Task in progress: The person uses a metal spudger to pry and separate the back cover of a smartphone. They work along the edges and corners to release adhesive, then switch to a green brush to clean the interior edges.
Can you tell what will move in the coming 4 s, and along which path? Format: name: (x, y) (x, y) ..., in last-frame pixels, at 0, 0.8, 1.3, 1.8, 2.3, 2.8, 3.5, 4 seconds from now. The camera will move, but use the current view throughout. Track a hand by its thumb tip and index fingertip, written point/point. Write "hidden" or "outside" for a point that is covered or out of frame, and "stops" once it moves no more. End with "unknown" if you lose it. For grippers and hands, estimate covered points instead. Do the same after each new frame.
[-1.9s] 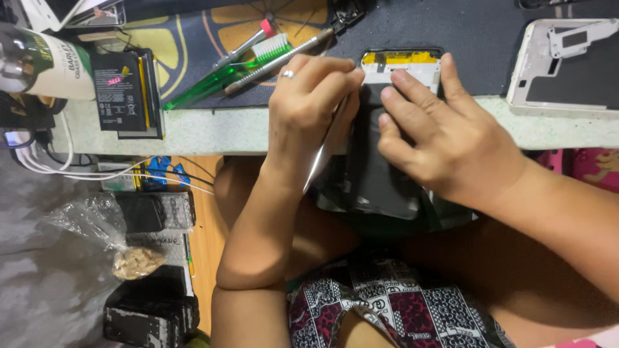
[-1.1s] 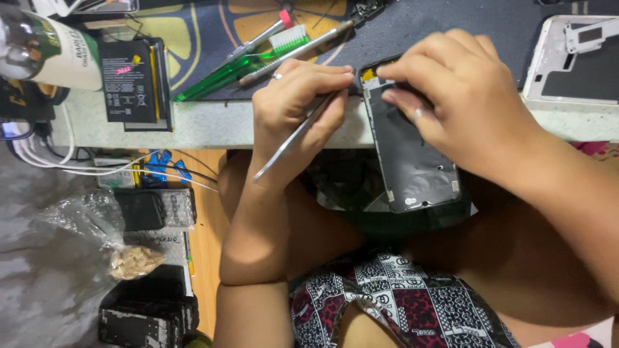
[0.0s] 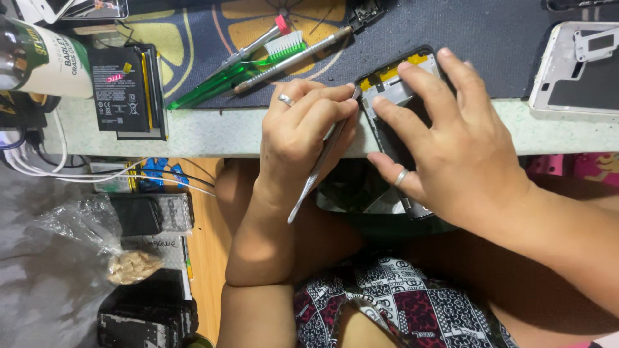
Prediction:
opened black smartphone: (421, 131) (426, 130) (433, 116) (432, 116) (438, 114) (441, 110) stops
metal spudger: (322, 157) (330, 152) (311, 143) (321, 155) (309, 152) (318, 165) (324, 153) (314, 161)
left hand: (354, 113)/(346, 107) (359, 103)/(353, 102) (355, 99)/(345, 98) (355, 103)/(348, 104) (356, 111)/(351, 105) (356, 116)/(348, 113) (360, 106)/(357, 102) (355, 116)/(347, 114)
right hand: (382, 155)/(380, 101) (386, 152)/(385, 103) (403, 146)/(390, 101) (403, 146)/(391, 101) (408, 144)/(395, 106) (416, 147)/(394, 103) stops

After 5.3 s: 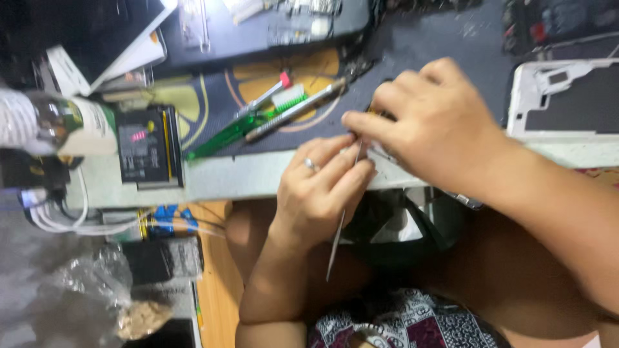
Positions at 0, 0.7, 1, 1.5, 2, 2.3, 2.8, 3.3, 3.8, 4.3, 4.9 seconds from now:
opened black smartphone: (441, 151) (433, 154) (429, 155) (425, 139) (427, 140) stops
metal spudger: (343, 210) (347, 216) (347, 212) (345, 209) (328, 197) (330, 193) (338, 195) (349, 198) (351, 194) (350, 190) (346, 194)
left hand: (367, 166)/(368, 158) (376, 166)/(372, 159) (368, 171)/(368, 163) (361, 168)/(368, 153) (348, 163)/(349, 149) (342, 162)/(348, 148) (356, 164)/(352, 162) (364, 161)/(361, 156) (364, 160)/(359, 157) (366, 154)/(364, 149) (361, 160)/(358, 155)
right hand: (376, 136)/(354, 118) (372, 139)/(381, 136) (373, 118)/(374, 106) (410, 185)/(423, 155) (412, 185)/(394, 134) (413, 180)/(382, 138) (416, 176)/(379, 138) stops

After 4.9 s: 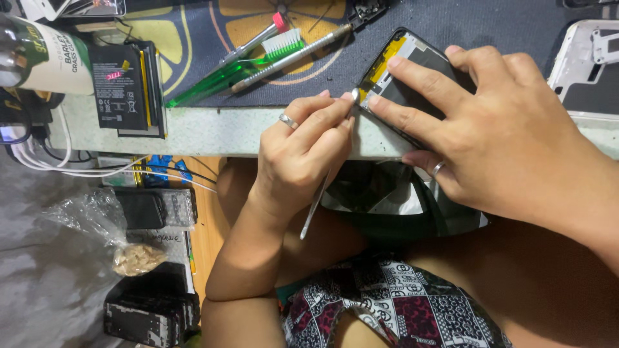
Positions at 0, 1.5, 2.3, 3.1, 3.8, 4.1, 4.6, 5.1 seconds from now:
metal spudger: (329, 165) (333, 154) (328, 156) (325, 157) (328, 156) (323, 159) (327, 161) (331, 152)
left hand: (351, 128)/(347, 122) (351, 122)/(347, 116) (354, 113)/(343, 119) (352, 117)/(341, 121) (354, 115)/(342, 123) (352, 115)/(340, 123) (355, 123)/(345, 121) (354, 111)/(343, 119)

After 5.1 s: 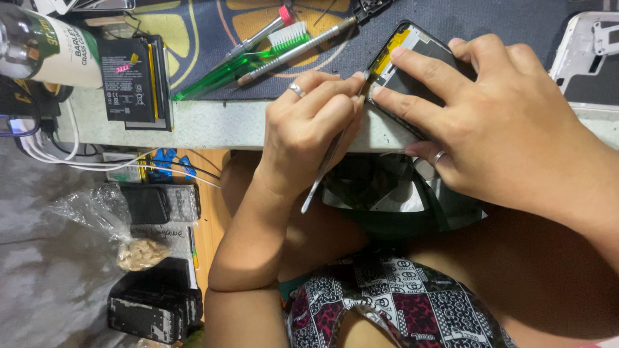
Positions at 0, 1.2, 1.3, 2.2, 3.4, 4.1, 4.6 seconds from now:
metal spudger: (335, 143) (335, 143) (339, 143) (352, 137) (355, 136) (346, 141) (326, 148)
left hand: (358, 102)/(347, 109) (363, 98)/(350, 108) (364, 100)/(351, 108) (369, 99)/(366, 91) (372, 93)/(369, 87) (372, 98)/(362, 99) (359, 93)/(344, 104)

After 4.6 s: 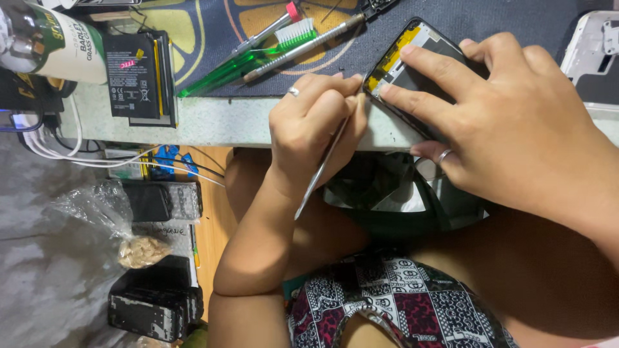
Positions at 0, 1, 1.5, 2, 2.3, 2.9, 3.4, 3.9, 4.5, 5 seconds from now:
opened black smartphone: (447, 101) (453, 120) (451, 117) (456, 121) (457, 122) (453, 125) (444, 123) (446, 127) (451, 128) (443, 122)
metal spudger: (331, 149) (322, 170) (348, 179) (354, 178) (354, 180) (262, 101) (282, 117) (285, 125) (329, 78) (313, 154)
left hand: (365, 94)/(349, 105) (365, 125)/(359, 115) (367, 135)/(364, 129) (373, 125)/(367, 133) (372, 124)/(364, 136) (292, 118)/(263, 123) (291, 132)/(282, 104) (290, 128)/(291, 109) (377, 64)/(376, 34) (333, 130)/(331, 125)
right hand: (435, 146)/(388, 92) (443, 167)/(387, 105) (439, 164)/(388, 89) (437, 166)/(388, 98) (440, 166)/(389, 94) (443, 173)/(380, 110) (435, 171)/(380, 101) (439, 165)/(387, 85) (447, 164)/(382, 99) (425, 169)/(382, 93)

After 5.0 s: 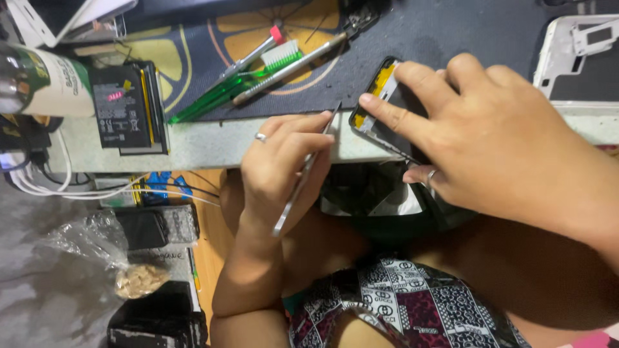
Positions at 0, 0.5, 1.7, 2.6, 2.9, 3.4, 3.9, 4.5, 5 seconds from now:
metal spudger: (308, 168) (338, 182) (343, 176) (335, 177) (334, 179) (335, 180) (347, 170) (341, 172) (354, 151)
left hand: (326, 143)/(323, 139) (347, 160)/(346, 147) (352, 152)/(350, 140) (350, 150)/(350, 142) (353, 139)/(346, 143) (351, 142)/(345, 148) (356, 130)/(352, 133) (357, 133)/(354, 129) (361, 129)/(363, 115)
right hand: (419, 174)/(371, 103) (412, 174)/(371, 104) (418, 170)/(378, 106) (418, 169)/(380, 105) (419, 170)/(381, 108) (420, 171)/(381, 105) (421, 167)/(381, 104) (423, 164)/(381, 107) (429, 165)/(387, 107)

